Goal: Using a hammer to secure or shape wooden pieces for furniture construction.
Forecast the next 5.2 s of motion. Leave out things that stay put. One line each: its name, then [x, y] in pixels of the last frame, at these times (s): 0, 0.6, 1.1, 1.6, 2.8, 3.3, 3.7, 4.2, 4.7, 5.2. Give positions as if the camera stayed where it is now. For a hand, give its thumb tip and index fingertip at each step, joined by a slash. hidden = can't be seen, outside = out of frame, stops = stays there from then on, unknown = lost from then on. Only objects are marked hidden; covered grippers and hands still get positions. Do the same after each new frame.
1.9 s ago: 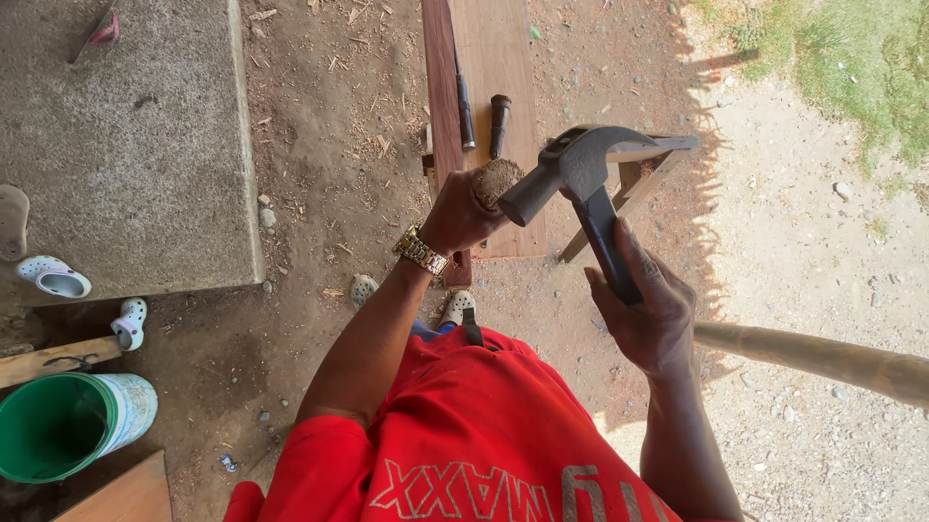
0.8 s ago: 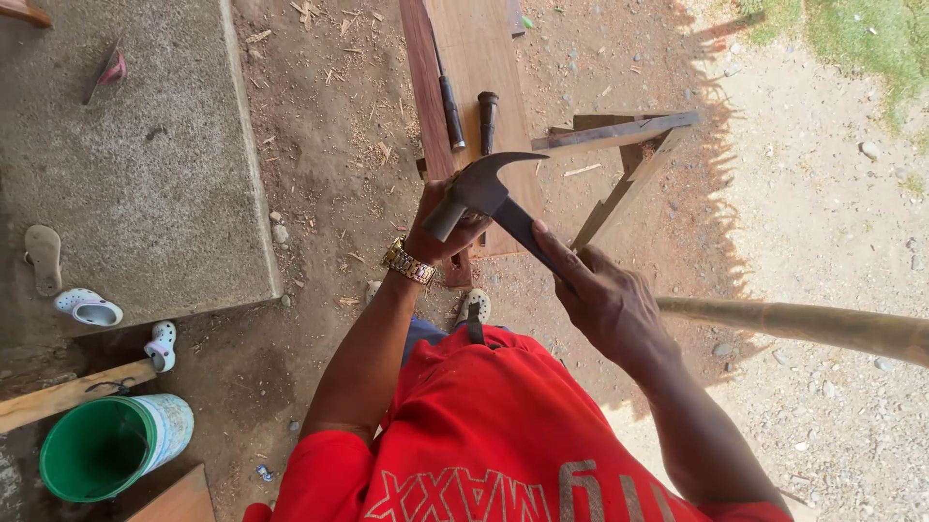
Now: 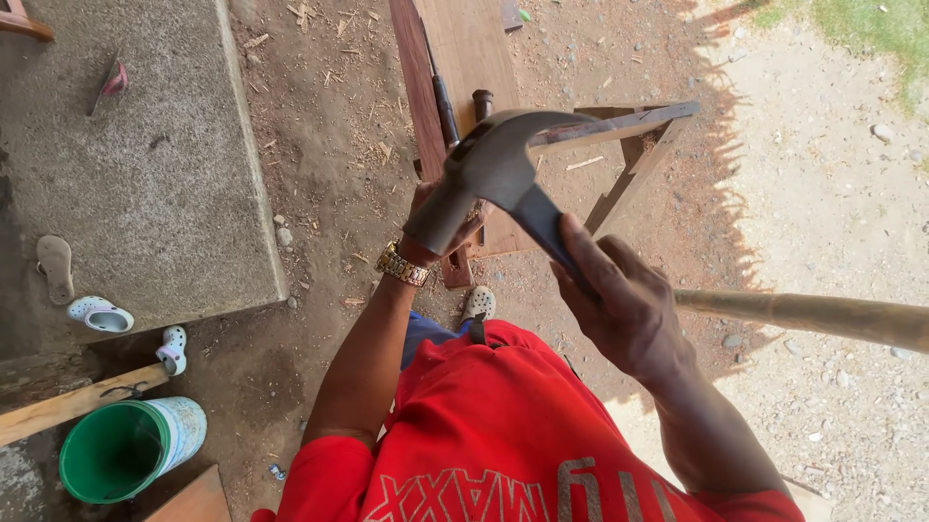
claw hammer with black handle: [528, 206] [549, 212] [535, 214] [507, 213] [542, 201] [510, 209] [495, 228] [551, 272] [594, 257] [613, 250]
chisel with worn wooden handle: [455, 211] [452, 198] [456, 208] [459, 217] hidden [463, 214] [473, 212] [487, 210] [469, 185] [477, 200]
left hand: [483, 220]/[475, 192] [483, 219]/[475, 194] [482, 223]/[470, 193] [485, 223]/[476, 198] [490, 215]/[480, 201] [486, 216]/[474, 197] [485, 223]/[478, 206] [507, 211]/[500, 195] [509, 198]/[490, 197] [510, 214]/[492, 212]
right hand: [556, 269]/[568, 215] [557, 268]/[581, 217] [555, 271]/[569, 221] [551, 272]/[551, 220] [561, 265]/[577, 218] [547, 274]/[543, 217] [539, 285]/[528, 227] [550, 306]/[576, 297] [568, 297]/[588, 291] [579, 290]/[600, 287]

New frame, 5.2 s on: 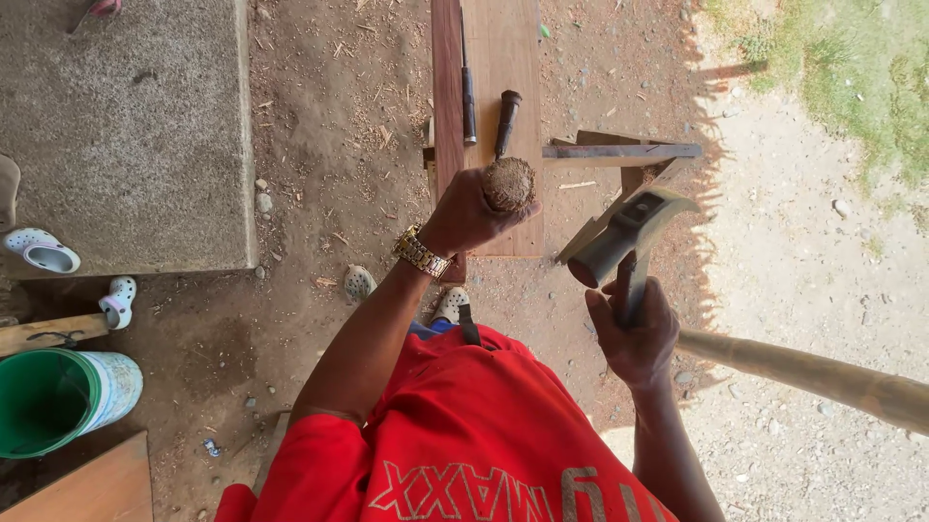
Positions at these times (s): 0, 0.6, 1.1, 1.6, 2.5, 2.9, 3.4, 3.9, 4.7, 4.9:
claw hammer with black handle: [633, 258] [627, 252] [624, 247] [633, 235] [554, 241] [595, 261] [555, 245] [533, 241] [601, 283] [518, 244]
chisel with worn wooden handle: [505, 187] [503, 191] [504, 201] [503, 198] [486, 203] [468, 210] hidden hidden [449, 218] [454, 203]
left hand: [538, 207]/[517, 202] [534, 210]/[517, 201] [533, 219]/[519, 202] [528, 218]/[518, 201] [513, 228]/[514, 207] [500, 226]/[494, 214] [488, 232]/[483, 218] [494, 236]/[477, 231] [474, 232]/[470, 203] [478, 240]/[470, 219]
right hand: [593, 293]/[614, 293] [590, 293]/[612, 291] [591, 287]/[615, 285] [604, 276]/[633, 270] [585, 282]/[597, 278] [600, 289]/[623, 269] [596, 290]/[613, 273] [586, 284]/[600, 264] [592, 289]/[618, 269] [561, 281]/[571, 273]

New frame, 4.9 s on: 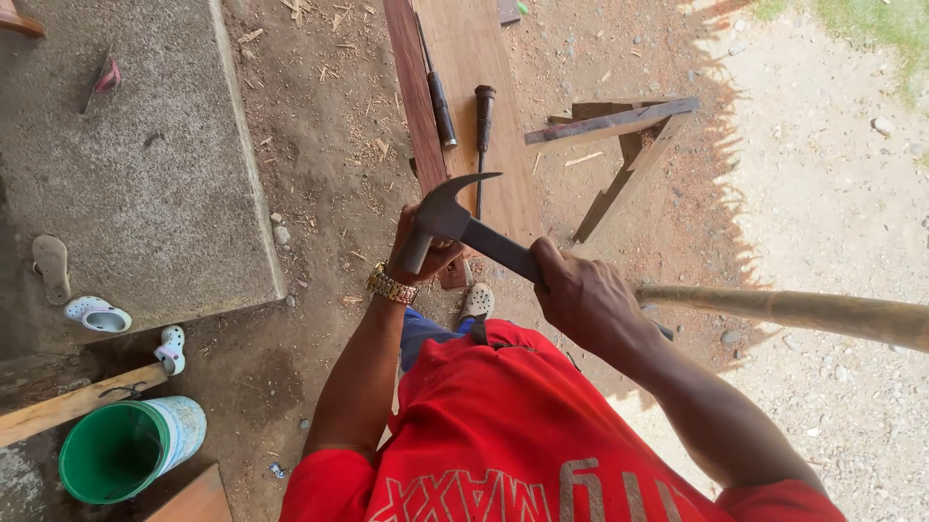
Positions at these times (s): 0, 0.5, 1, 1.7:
claw hammer with black handle: [491, 244] [553, 209] [568, 219] [581, 214]
chisel with worn wooden handle: [434, 211] [440, 173] [463, 188] [472, 193]
left hand: [467, 242]/[456, 222] [478, 190]/[470, 191] [494, 203]/[481, 195] [500, 213]/[493, 194]
right hand: [539, 273]/[547, 264] [562, 259]/[590, 247] [564, 268]/[592, 263] [565, 268]/[593, 260]

